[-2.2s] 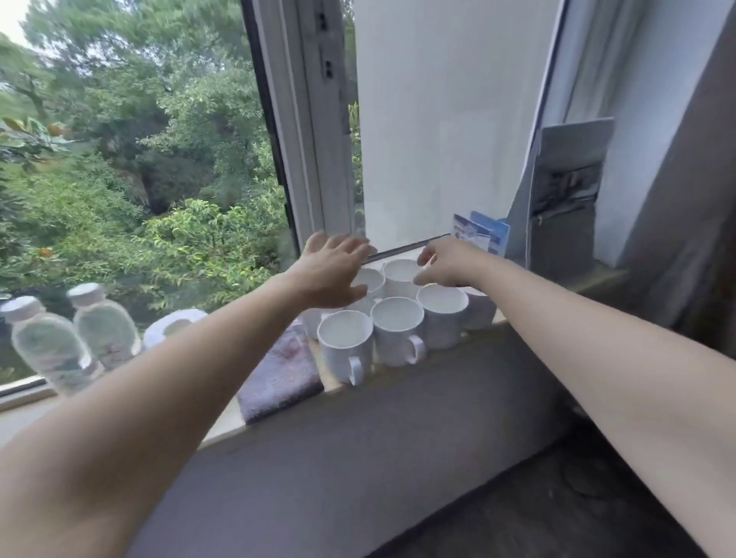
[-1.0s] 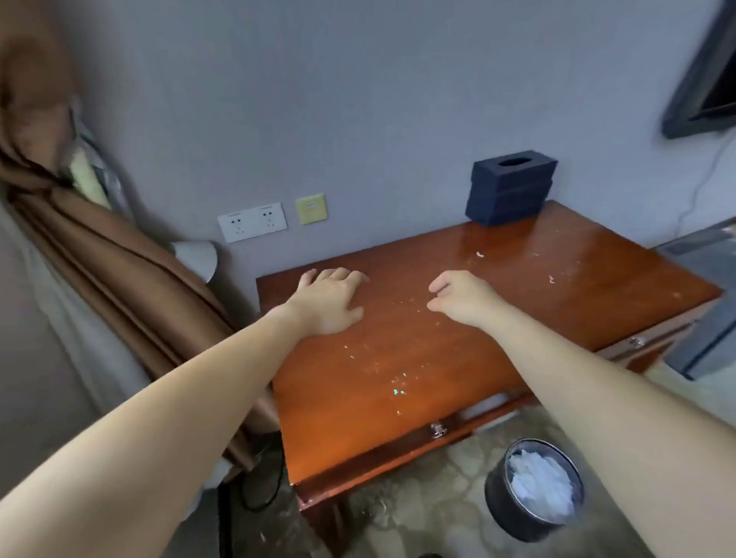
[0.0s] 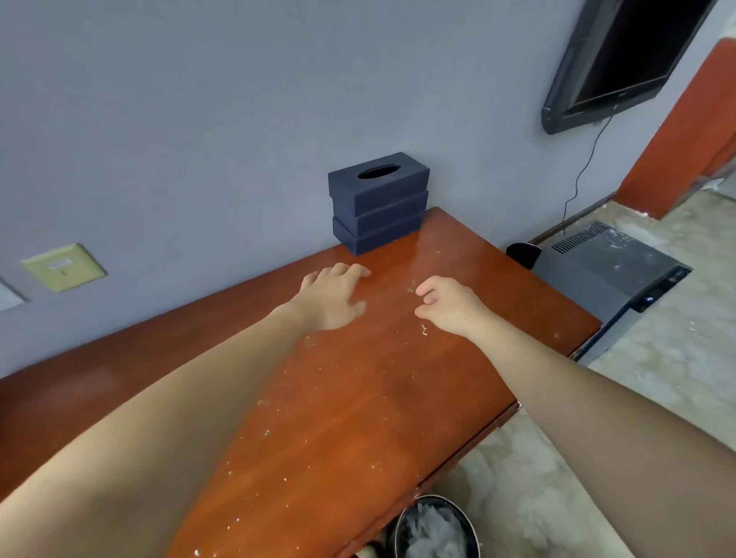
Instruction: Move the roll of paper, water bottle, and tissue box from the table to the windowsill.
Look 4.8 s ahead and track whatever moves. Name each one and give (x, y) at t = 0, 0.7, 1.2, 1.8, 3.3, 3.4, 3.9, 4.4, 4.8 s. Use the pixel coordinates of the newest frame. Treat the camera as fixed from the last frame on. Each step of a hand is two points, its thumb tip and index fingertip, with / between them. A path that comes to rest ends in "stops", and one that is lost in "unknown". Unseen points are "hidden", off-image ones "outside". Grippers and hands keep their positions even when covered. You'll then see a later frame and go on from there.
left hand: (363, 300)/(366, 270) (368, 227)/(358, 204) (362, 199)/(329, 203) (357, 194)/(356, 199) unknown
right hand: (418, 307)/(418, 291) (420, 223)/(426, 207) (414, 180)/(425, 170) (408, 171)/(413, 169) unknown

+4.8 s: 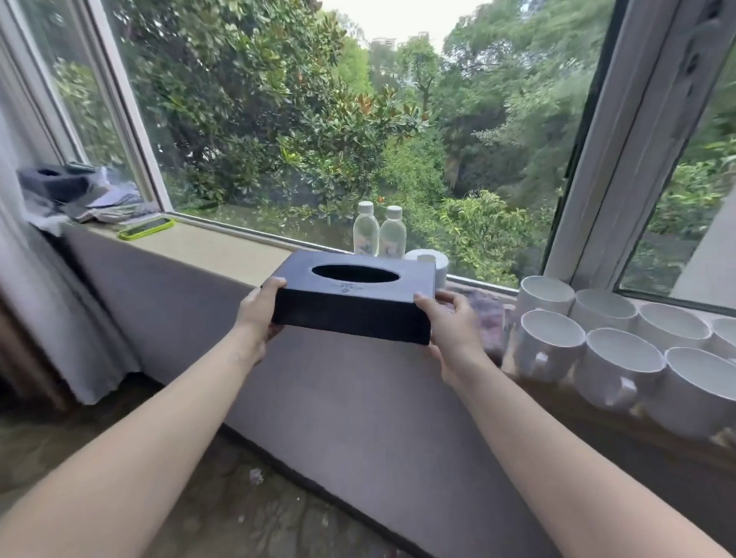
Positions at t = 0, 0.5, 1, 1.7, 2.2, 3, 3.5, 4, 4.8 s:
dark blue tissue box: (354, 293) (326, 291) (332, 281) (334, 289) stops
left hand: (284, 280)/(286, 286) (280, 284)/(286, 288) (293, 270)/(293, 275) (511, 310)/(522, 271) outside unknown
right hand: (414, 294)/(427, 294) (366, 309)/(384, 299) (368, 297)/(390, 291) (584, 324)/(592, 312) unknown

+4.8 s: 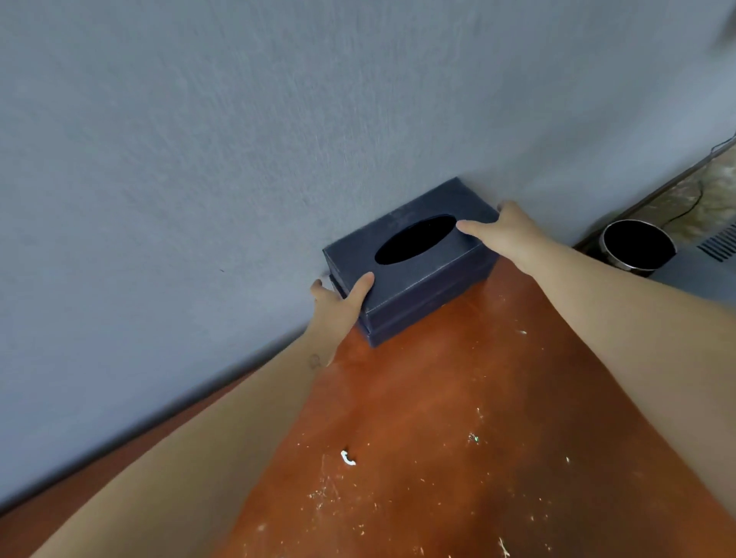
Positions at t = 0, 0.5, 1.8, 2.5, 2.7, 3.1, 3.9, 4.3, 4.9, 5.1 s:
dark blue tissue box: (414, 246) (391, 265) hidden hidden hidden hidden hidden hidden hidden hidden
left hand: (369, 276)/(323, 278) (333, 296)/(322, 295) unknown
right hand: (457, 222)/(489, 213) (449, 227)/(470, 221) unknown

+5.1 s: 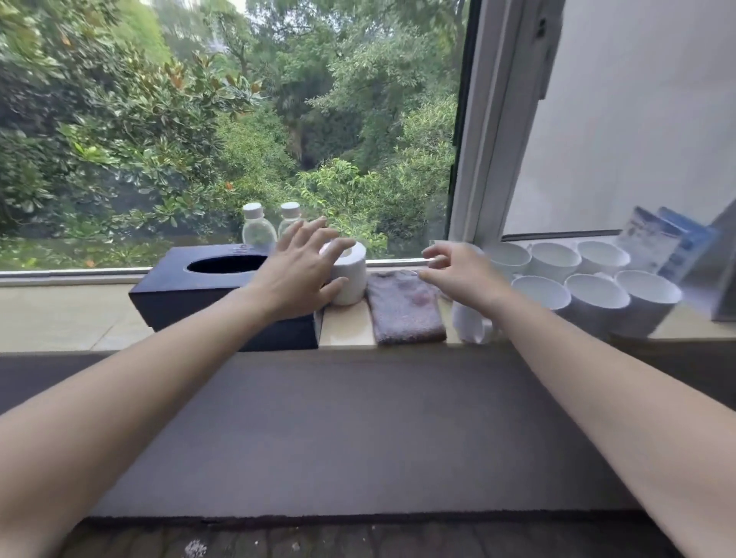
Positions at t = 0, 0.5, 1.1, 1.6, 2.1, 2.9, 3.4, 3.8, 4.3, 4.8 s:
left hand: (345, 279)/(351, 238) (723, 295)/outside outside unknown
right hand: (416, 272)/(420, 257) outside unknown

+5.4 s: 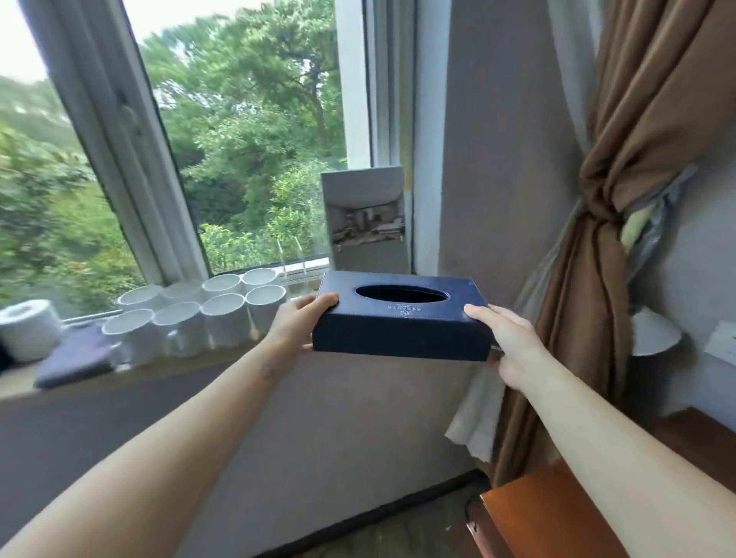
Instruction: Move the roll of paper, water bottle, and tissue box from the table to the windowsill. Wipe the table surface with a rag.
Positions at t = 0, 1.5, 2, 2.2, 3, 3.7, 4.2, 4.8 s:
dark blue tissue box: (401, 313) outside outside outside outside outside outside hidden
folded purple-grey rag: (77, 353) (77, 353) (77, 353) (77, 353) (77, 353) (45, 376) (47, 370) (455, 477)
left hand: (337, 298)/(337, 303) outside outside outside (38, 353)/(48, 335) (39, 365)/(45, 362) (5, 369)/(44, 353) (444, 444)/(461, 424)
right hand: (465, 309)/(471, 305) outside outside outside (64, 385)/(84, 362) (66, 395)/(33, 390) (47, 369)/(95, 362) (474, 472)/(497, 443)

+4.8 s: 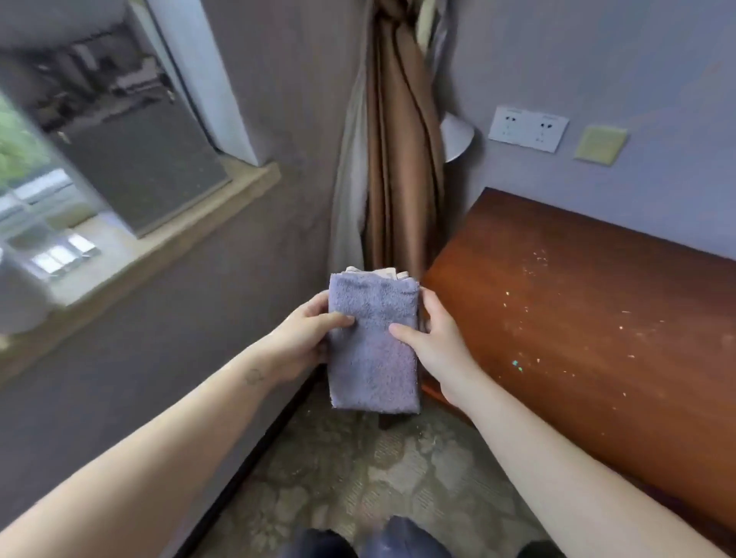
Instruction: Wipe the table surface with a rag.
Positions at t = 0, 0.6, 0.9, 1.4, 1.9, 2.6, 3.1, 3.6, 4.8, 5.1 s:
folded purple-grey rag: (374, 341) (476, 343) (492, 329) (528, 282) (549, 224) (549, 221) (549, 219) (544, 221) (490, 256) (527, 272)
left hand: (354, 319)/(360, 291) (427, 310)/(445, 295) (459, 283)/(472, 264) (511, 240)/(515, 221) (516, 219)/(518, 202) (506, 211)/(511, 198) (500, 211)/(505, 198) (495, 224)/(489, 205) (474, 267)/(459, 242) (460, 292)/(449, 264)
right hand: (391, 327)/(399, 289) (456, 332)/(473, 312) (462, 304)/(493, 294) (507, 260)/(530, 250) (527, 210)/(536, 195) (528, 209)/(535, 194) (529, 212)/(529, 198) (530, 217)/(524, 201) (472, 256)/(465, 231) (505, 273)/(503, 247)

